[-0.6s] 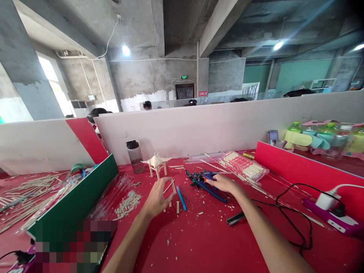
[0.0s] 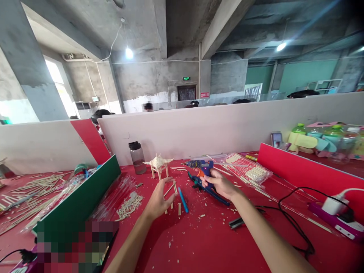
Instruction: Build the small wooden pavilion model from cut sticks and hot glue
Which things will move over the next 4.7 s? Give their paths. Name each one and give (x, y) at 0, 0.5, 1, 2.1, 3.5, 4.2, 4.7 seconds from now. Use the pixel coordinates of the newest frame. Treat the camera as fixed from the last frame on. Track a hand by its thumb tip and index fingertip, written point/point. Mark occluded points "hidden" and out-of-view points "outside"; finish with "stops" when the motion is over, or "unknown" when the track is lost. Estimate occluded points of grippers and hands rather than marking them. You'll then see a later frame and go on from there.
blue hot glue gun: (201, 165) (197, 177) (196, 178) stops
right hand: (204, 177)/(205, 177) (193, 180)/(194, 185) (192, 181)/(199, 188) (191, 181)/(198, 189) (191, 184)/(199, 191) (190, 185)/(200, 192) (189, 184)/(197, 190)

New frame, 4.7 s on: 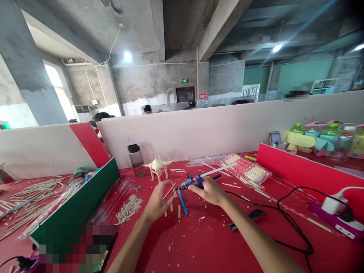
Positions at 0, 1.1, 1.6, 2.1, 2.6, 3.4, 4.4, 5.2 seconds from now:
blue hot glue gun: (194, 182) (194, 182) (195, 180) (195, 180) (201, 173) (211, 181) stops
small bundle of cut wooden sticks: (173, 190) (173, 189) (175, 190) (174, 188) (171, 187) (177, 192) (178, 192) (183, 193)
right hand: (189, 186)/(197, 192) (189, 186)/(197, 193) (191, 182)/(198, 191) (191, 183)/(202, 191) (200, 184)/(205, 182) (212, 189)/(214, 186) (188, 187)/(187, 186) (184, 192)/(183, 195)

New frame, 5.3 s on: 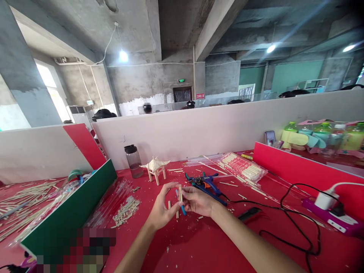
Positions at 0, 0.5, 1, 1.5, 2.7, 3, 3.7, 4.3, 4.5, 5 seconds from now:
small bundle of cut wooden sticks: (180, 193) (181, 194) (180, 195) (180, 195) (173, 201) stops
small bundle of cut wooden sticks: (177, 214) (177, 214) (177, 214) (177, 214) (177, 214) (177, 214) (178, 210) (180, 198) stops
left hand: (181, 201)/(177, 186) (181, 202)/(178, 185) (181, 203)/(178, 186) (180, 202)/(178, 186) (174, 207)/(174, 189) (168, 200)/(171, 187) (180, 219)/(184, 199) (179, 206)/(180, 189) (181, 206)/(182, 190) (181, 205)/(181, 187)
right hand: (181, 193)/(180, 196) (182, 193)/(181, 196) (181, 193)/(180, 197) (181, 192)/(179, 197) (186, 181)/(183, 184) (187, 180)/(185, 183) (187, 181)/(184, 185) (178, 195)/(180, 195) (177, 198)/(179, 199) (178, 195)/(180, 196)

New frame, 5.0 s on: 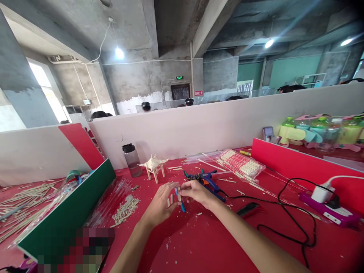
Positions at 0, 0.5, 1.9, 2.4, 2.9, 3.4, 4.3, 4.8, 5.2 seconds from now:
blue hot glue gun: (208, 177) (208, 177) (207, 176) (199, 161) (193, 171) (188, 179) stops
small bundle of cut wooden sticks: (179, 195) (179, 195) (173, 190) stops
left hand: (179, 203)/(179, 185) (179, 202)/(178, 186) (172, 196)/(170, 184) stops
right hand: (176, 193)/(179, 194) (177, 193)/(179, 194) (206, 179)/(213, 184) (200, 170)/(201, 170) (192, 173)/(190, 181) (185, 182)/(191, 189) (185, 182)/(193, 189) stops

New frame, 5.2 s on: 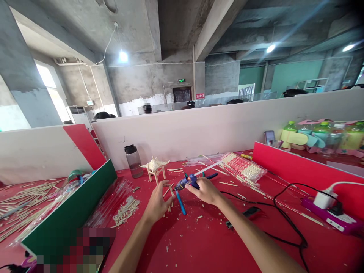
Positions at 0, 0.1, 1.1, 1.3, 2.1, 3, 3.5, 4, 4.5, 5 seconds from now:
blue hot glue gun: (189, 182) (189, 182) (189, 183) (189, 183) (189, 182) (189, 182) (190, 180) (190, 180) (192, 179) (202, 174)
small bundle of cut wooden sticks: (172, 190) (172, 190) (171, 191) (171, 191) (171, 191) (171, 192) (172, 191) (172, 190) (166, 184) (171, 188)
left hand: (173, 195)/(170, 184) (173, 195)/(170, 184) (173, 196)/(170, 185) (173, 196)/(170, 186) (173, 196)/(170, 186) (173, 197)/(171, 186) (173, 195)/(170, 185) (174, 194)/(170, 185) (168, 187)/(164, 180) (172, 194)/(169, 183)
right hand: (186, 185)/(195, 192) (186, 185)/(195, 192) (186, 187)/(195, 194) (186, 187)/(196, 193) (187, 186)/(195, 193) (186, 187)/(196, 193) (187, 184)/(193, 193) (188, 183)/(194, 193) (192, 185)/(197, 186) (203, 181)/(204, 181)

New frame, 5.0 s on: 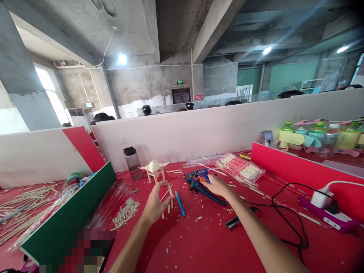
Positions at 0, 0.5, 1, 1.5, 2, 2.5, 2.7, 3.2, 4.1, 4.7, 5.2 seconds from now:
blue hot glue gun: (201, 175) (206, 181) stops
blue pen-shaped craft knife: (180, 203) (180, 203) (180, 203) (180, 203) (180, 203) (180, 203) (180, 203) (180, 203) (185, 196) stops
small bundle of cut wooden sticks: (170, 190) (174, 193) (176, 194) (178, 197) (177, 196) (175, 208) (176, 208) (176, 209) (176, 209) (177, 208) (177, 203)
left hand: (171, 195)/(168, 184) (175, 201)/(172, 187) (176, 202)/(174, 187) (178, 203)/(176, 188) (177, 202)/(175, 188) (176, 215)/(177, 199) (176, 217)/(177, 199) (174, 218)/(177, 201) (176, 215)/(179, 197) (178, 214)/(179, 196) (176, 208)/(178, 193)
right hand: (202, 182)/(203, 183) (205, 187)/(210, 183) (184, 189)/(182, 190) (181, 194)/(181, 195) (181, 192)/(180, 194) (186, 184)/(183, 185) (187, 183)/(184, 185) (187, 183)/(184, 185) (188, 206)/(186, 209) (183, 214)/(183, 217) (194, 224)/(193, 224)

